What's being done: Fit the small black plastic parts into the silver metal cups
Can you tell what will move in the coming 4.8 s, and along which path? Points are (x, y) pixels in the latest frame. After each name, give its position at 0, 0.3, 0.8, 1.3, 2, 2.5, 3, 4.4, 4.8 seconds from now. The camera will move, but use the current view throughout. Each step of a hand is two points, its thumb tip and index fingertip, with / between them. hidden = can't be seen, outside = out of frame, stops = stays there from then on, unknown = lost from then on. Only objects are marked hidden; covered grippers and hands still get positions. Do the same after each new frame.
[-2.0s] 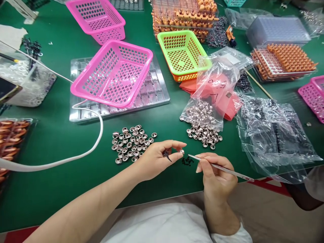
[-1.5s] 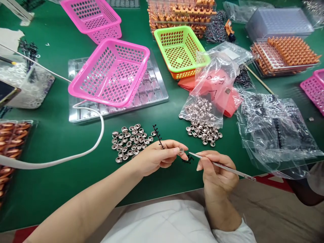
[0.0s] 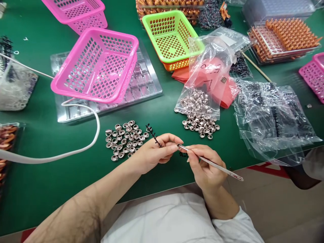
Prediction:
metal tweezers: (211, 163) (211, 163) (209, 166) (208, 168) (208, 168) (207, 169) (208, 169) stops

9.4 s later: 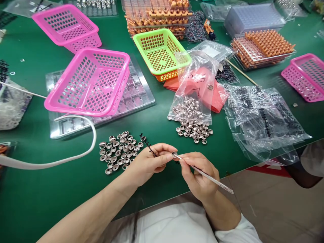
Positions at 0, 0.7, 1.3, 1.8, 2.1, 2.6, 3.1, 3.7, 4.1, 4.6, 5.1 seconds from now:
metal tweezers: (204, 173) (204, 173) (206, 174) (204, 173) (204, 174) (202, 177) (198, 182) (198, 182) (201, 179) stops

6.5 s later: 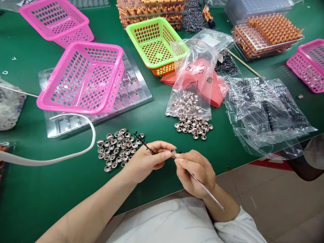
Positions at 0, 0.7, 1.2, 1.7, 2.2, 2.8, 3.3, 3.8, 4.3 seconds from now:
metal tweezers: (198, 182) (199, 177) (211, 165) (211, 163) (207, 167) (207, 167) (206, 168) (207, 170) (215, 168)
right hand: (180, 164)/(177, 164) (179, 163)/(178, 162) (188, 157)/(192, 156) (190, 157)/(193, 156) (183, 160)/(185, 158) (183, 160)/(184, 159) (181, 160)/(183, 159) (183, 160)/(185, 161) (192, 157)/(197, 159)

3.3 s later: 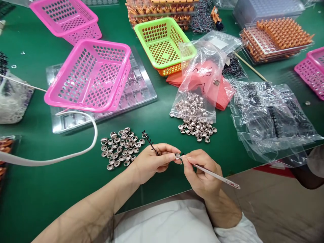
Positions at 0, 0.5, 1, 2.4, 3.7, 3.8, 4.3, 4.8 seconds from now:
metal tweezers: (210, 172) (211, 174) (220, 172) (214, 172) (214, 170) (214, 170) (214, 172) (215, 173)
black plastic sprue of small parts: (150, 142) (150, 143) (146, 141) (152, 170) (146, 144) (134, 140) (169, 131) (178, 124)
silver metal cup: (177, 156) (178, 155) (176, 155) (177, 157) (144, 138) hidden hidden hidden
left hand: (181, 156)/(179, 155) (179, 155)/(180, 154) (177, 155)/(179, 154) (176, 161)/(178, 157) (141, 140)/(146, 137) (125, 141)/(132, 134) (171, 132)/(171, 128) (183, 130)/(181, 128)
right hand: (184, 162)/(186, 162) (187, 163)/(189, 164) (195, 160)/(201, 162) (192, 162)/(196, 164) (193, 160)/(196, 162) (192, 160)/(195, 162) (191, 161)/(194, 164) (192, 163)/(195, 165)

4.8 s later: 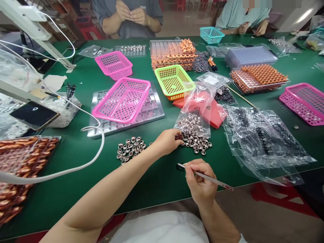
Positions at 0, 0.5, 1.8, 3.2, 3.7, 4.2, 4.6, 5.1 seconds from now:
metal tweezers: (206, 177) (207, 174) (203, 172) (199, 173) (199, 173) (200, 171) stops
black plastic sprue of small parts: (180, 137) (169, 152) (167, 153) (168, 144) (164, 139) (168, 143) (169, 141) (171, 143)
left hand: (183, 142)/(182, 141) (173, 155)/(171, 156) (174, 155)/(174, 156) (174, 155)/(173, 155) (172, 153)/(170, 154) (174, 155)/(172, 157) (174, 152)/(172, 153) (174, 154)/(174, 154)

